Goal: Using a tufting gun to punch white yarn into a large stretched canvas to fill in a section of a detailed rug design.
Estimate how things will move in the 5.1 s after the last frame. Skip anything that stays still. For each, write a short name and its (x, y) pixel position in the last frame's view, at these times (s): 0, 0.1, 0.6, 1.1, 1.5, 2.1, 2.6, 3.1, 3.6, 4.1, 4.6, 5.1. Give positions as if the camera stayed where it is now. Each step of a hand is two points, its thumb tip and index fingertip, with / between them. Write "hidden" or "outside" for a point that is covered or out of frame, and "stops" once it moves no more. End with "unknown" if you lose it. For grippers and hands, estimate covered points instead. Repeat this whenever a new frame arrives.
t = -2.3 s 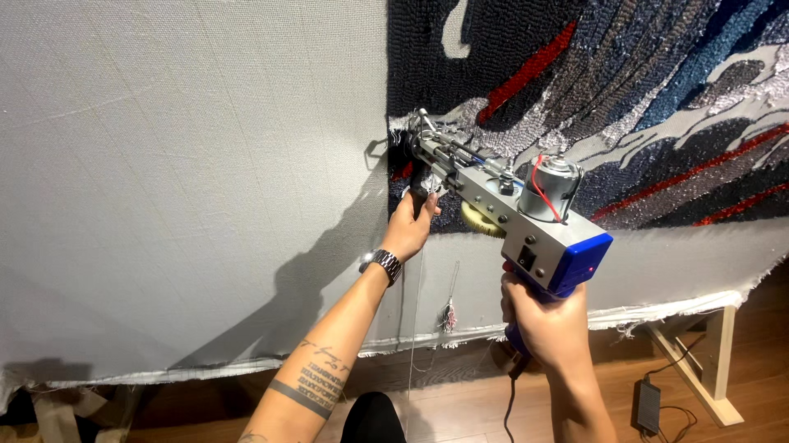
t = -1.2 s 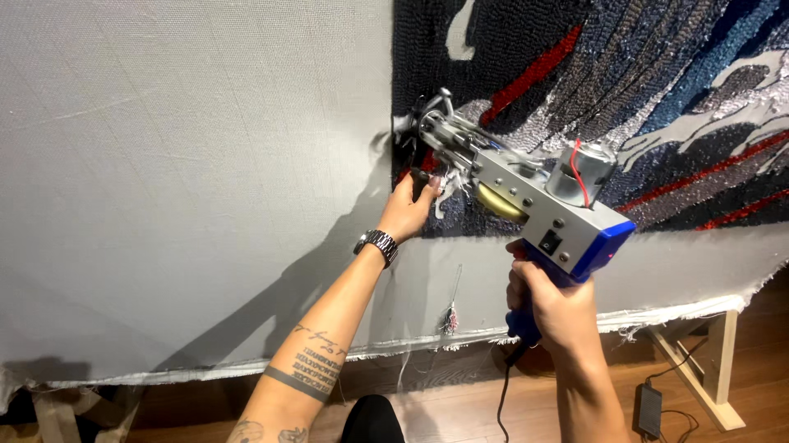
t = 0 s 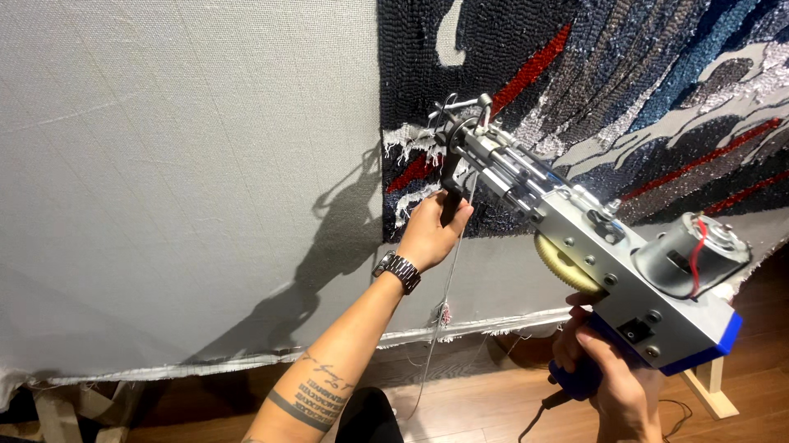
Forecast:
silver and blue tufting gun: (598, 263) (607, 262) (566, 252) (556, 245) (546, 234) (525, 213) (519, 205) (523, 197) (557, 212) (599, 244) (572, 239) (564, 233)
left hand: (468, 207)/(465, 215) (471, 207)/(466, 210) (455, 232)/(454, 238) (451, 230)/(450, 235) (447, 212)/(442, 222) (429, 197)/(422, 200) (415, 193)/(407, 193) (419, 181)/(412, 180) (444, 192)/(448, 198) (474, 206)/(470, 213) (461, 225)/(460, 233) (459, 221)/(462, 220)
right hand: (581, 330)/(569, 305) (586, 332)/(572, 308) (557, 317)/(550, 303) (549, 308)/(539, 291) (542, 297)/(534, 283) (513, 268)/(507, 252) (503, 259)/(500, 252) (507, 254)/(502, 243) (540, 275)/(531, 261) (585, 313)/(570, 289) (563, 303)/(549, 283) (557, 294)/(546, 279)

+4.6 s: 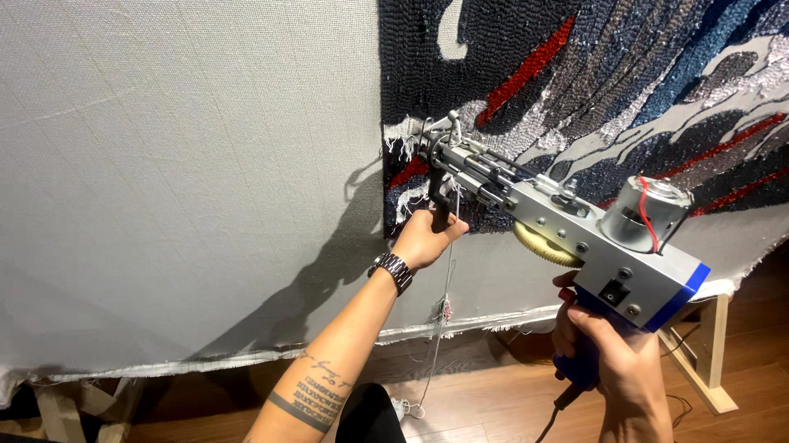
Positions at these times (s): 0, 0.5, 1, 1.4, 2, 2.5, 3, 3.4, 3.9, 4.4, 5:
silver and blue tufting gun: (579, 239) (571, 233) (527, 208) (512, 207) (522, 202) (529, 194) (563, 230) (594, 241) (567, 240) (554, 226) (526, 201)
left hand: (465, 224)/(464, 232) (463, 220)/(466, 219) (440, 197)/(433, 197) (423, 193)/(418, 182) (423, 190)/(420, 175) (426, 179)/(424, 168) (449, 202)/(450, 208) (466, 206)/(465, 209) (452, 220)/(454, 212) (449, 210)/(450, 205) (429, 195)/(424, 194)
right hand: (571, 305)/(557, 285) (564, 295)/(553, 280) (527, 271)/(524, 267) (514, 268)/(511, 265) (513, 260)/(509, 252) (519, 255)/(516, 247) (554, 290)/(542, 271) (582, 307)/(569, 291) (559, 301)/(547, 285) (547, 287)/(537, 270) (515, 262)/(511, 254)

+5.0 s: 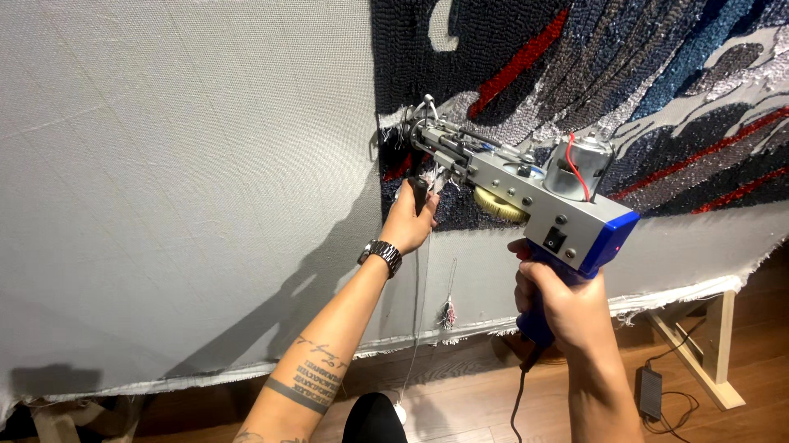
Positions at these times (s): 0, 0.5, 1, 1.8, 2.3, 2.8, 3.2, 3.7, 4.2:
silver and blue tufting gun: (533, 203) (537, 194) (561, 208) (601, 240) (572, 232) (559, 210) (529, 205) (536, 199) (541, 192)
left hand: (433, 197)/(429, 196) (432, 187)/(427, 182) (442, 194)/(443, 193) (470, 221)/(462, 223) (463, 227)/(452, 228) (451, 207)/(448, 211) (435, 198)/(430, 199) (433, 195)/(430, 190) (432, 188)/(429, 181)
right hand: (521, 267)/(516, 259) (523, 255)/(522, 250) (545, 269)/(539, 255) (591, 308)/(576, 284) (565, 295)/(555, 274) (554, 274)/(545, 263) (527, 267)/(525, 262) (529, 258)/(528, 257) (531, 257)/(530, 257)

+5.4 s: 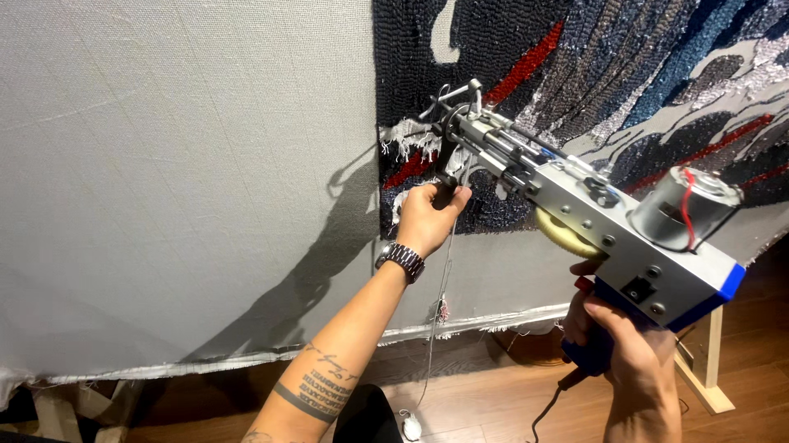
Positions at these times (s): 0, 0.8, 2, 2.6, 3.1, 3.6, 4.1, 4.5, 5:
silver and blue tufting gun: (599, 234) (573, 233) (534, 200) (534, 197) (536, 198) (588, 232) (595, 243) (573, 233) (566, 222)
left hand: (467, 190)/(463, 201) (455, 222)/(450, 227) (436, 198)/(434, 203) (429, 192)/(429, 189) (433, 188)/(434, 184) (460, 204)/(464, 210) (466, 209)/(468, 214) (457, 219)/(458, 224) (456, 213)/(455, 221)
right hand: (587, 298)/(572, 275) (569, 296)/(556, 274) (534, 260)/(530, 258) (531, 252)/(527, 250) (532, 253)/(527, 253) (582, 294)/(564, 272) (589, 306)/(570, 281) (571, 296)/(560, 280) (562, 282)/(548, 263)

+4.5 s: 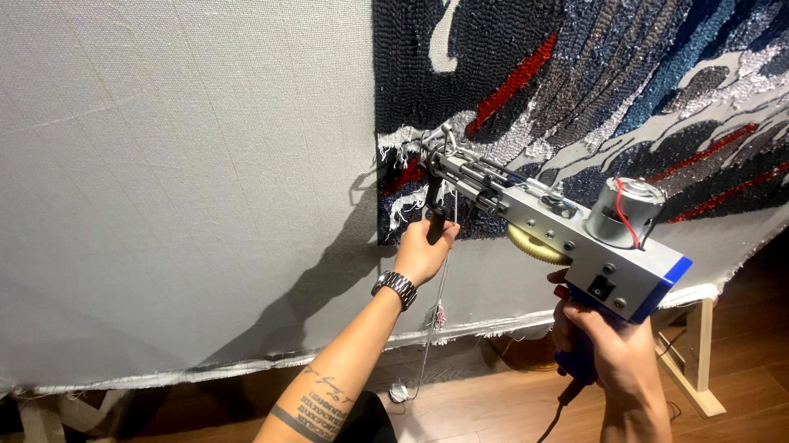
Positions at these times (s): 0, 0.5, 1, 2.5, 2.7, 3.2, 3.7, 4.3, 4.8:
silver and blue tufting gun: (570, 241) (562, 230) (533, 210) (599, 238) (618, 245) (572, 237) (561, 231) (536, 220) (531, 221)
left hand: (455, 227)/(455, 232) (453, 221)/(452, 229) (436, 209)/(432, 207) (468, 205)/(467, 209) (478, 201)/(477, 204) (460, 221)/(461, 223) (458, 216)/(459, 215) (440, 212)/(439, 210) (433, 209)/(431, 203)
right hand: (568, 304)/(558, 288) (560, 290)/(545, 272) (529, 268)/(525, 262) (588, 306)/(574, 284) (608, 312)/(592, 285) (568, 302)/(557, 280) (557, 290)/(546, 272) (538, 280)/(534, 272) (537, 279)/(527, 268)

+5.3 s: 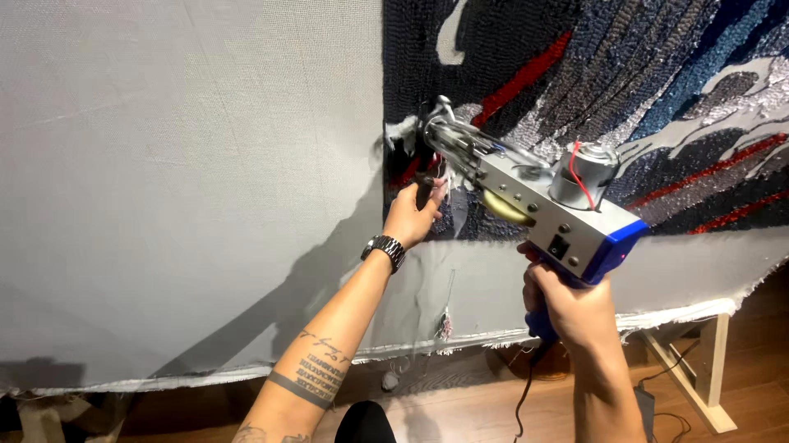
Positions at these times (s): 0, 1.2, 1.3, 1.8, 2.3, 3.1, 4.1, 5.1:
silver and blue tufting gun: (538, 212) (580, 250) (577, 249) (566, 240) (558, 227) (531, 208) (612, 254) (574, 233)
left hand: (438, 195)/(438, 189) (466, 219)/(465, 223) (463, 220)/(463, 226) (458, 223)/(456, 228) (455, 220)/(456, 221) (439, 201)/(436, 195) (481, 214)/(477, 221) (465, 224)/(461, 232)
right hand: (533, 268)/(528, 269) (567, 309)/(559, 285) (564, 306)/(557, 287) (555, 299)/(546, 282) (550, 289)/(539, 270) (525, 269)/(518, 262) (599, 318)/(582, 297) (565, 293)/(554, 274)

